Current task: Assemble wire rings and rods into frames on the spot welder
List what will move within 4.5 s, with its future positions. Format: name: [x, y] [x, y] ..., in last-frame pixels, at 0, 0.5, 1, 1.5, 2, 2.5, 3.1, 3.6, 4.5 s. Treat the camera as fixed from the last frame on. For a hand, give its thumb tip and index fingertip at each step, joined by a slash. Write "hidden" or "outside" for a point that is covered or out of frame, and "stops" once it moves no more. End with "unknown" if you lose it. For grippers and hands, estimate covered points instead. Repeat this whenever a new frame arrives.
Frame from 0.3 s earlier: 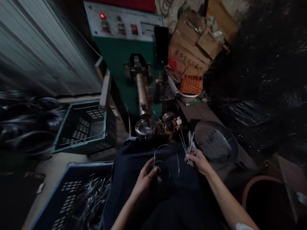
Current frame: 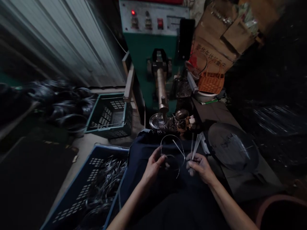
wire ring: [172, 152] [174, 147] [174, 144] [175, 142] [175, 141] [175, 139] [175, 136] [175, 135] [163, 110]
bunch of straight metal rods: [193, 152] [183, 179] [183, 177] [182, 174] [181, 172] [182, 170] [183, 168] [183, 164] [178, 131]
left hand: [166, 156]/[161, 146] [166, 154]/[162, 144] [166, 153]/[163, 143] [165, 149]/[163, 142] [165, 148]/[163, 141] [166, 146]/[163, 138] [166, 144]/[164, 136] [166, 142]/[163, 135] [158, 114]/[155, 111]
right hand: [189, 162]/[187, 158] [172, 170]/[165, 159] [173, 166]/[166, 157] [173, 162]/[167, 155] [172, 160]/[167, 153] [173, 158]/[167, 152] [174, 156]/[167, 150] [173, 154]/[167, 148] [168, 122]/[168, 122]

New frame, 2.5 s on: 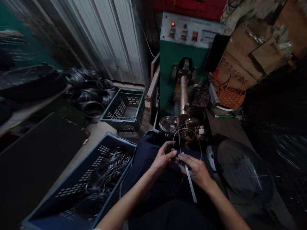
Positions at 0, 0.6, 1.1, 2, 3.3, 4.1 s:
wire ring: [188, 146] [188, 144] [187, 143] [180, 116] [169, 155] [173, 149]
bunch of straight metal rods: [190, 181] [191, 179] [192, 174] [191, 139] [195, 187] [196, 176]
left hand: [178, 152]/[175, 143] [179, 149]/[176, 141] [179, 147]/[176, 140] [174, 118]/[171, 114] [169, 148]/[164, 152] [171, 141]/[166, 145]
right hand: [182, 166]/[177, 158] [183, 163]/[177, 156] [182, 162]/[178, 154] [182, 128]/[182, 128] [184, 182]/[180, 165] [183, 167]/[178, 157]

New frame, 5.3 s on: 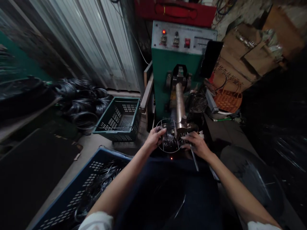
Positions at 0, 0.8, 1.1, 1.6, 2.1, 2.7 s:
wire ring: [169, 136] [164, 132] [155, 138] hidden hidden hidden
wire ring: hidden hidden hidden [171, 198] [172, 198] [177, 175]
bunch of straight metal rods: [194, 157] [202, 148] [208, 160] [209, 164] [203, 172] [194, 226]
left hand: [168, 130]/[163, 132] [160, 125]/[157, 129] [155, 133]/[151, 136] [163, 181]/[162, 179] [157, 185]/[162, 182] [167, 183]/[166, 171]
right hand: [183, 148]/[181, 139] [191, 138]/[188, 134] [203, 160]/[200, 155] [205, 172]/[203, 165] [198, 180]/[201, 180] [180, 210]/[176, 188]

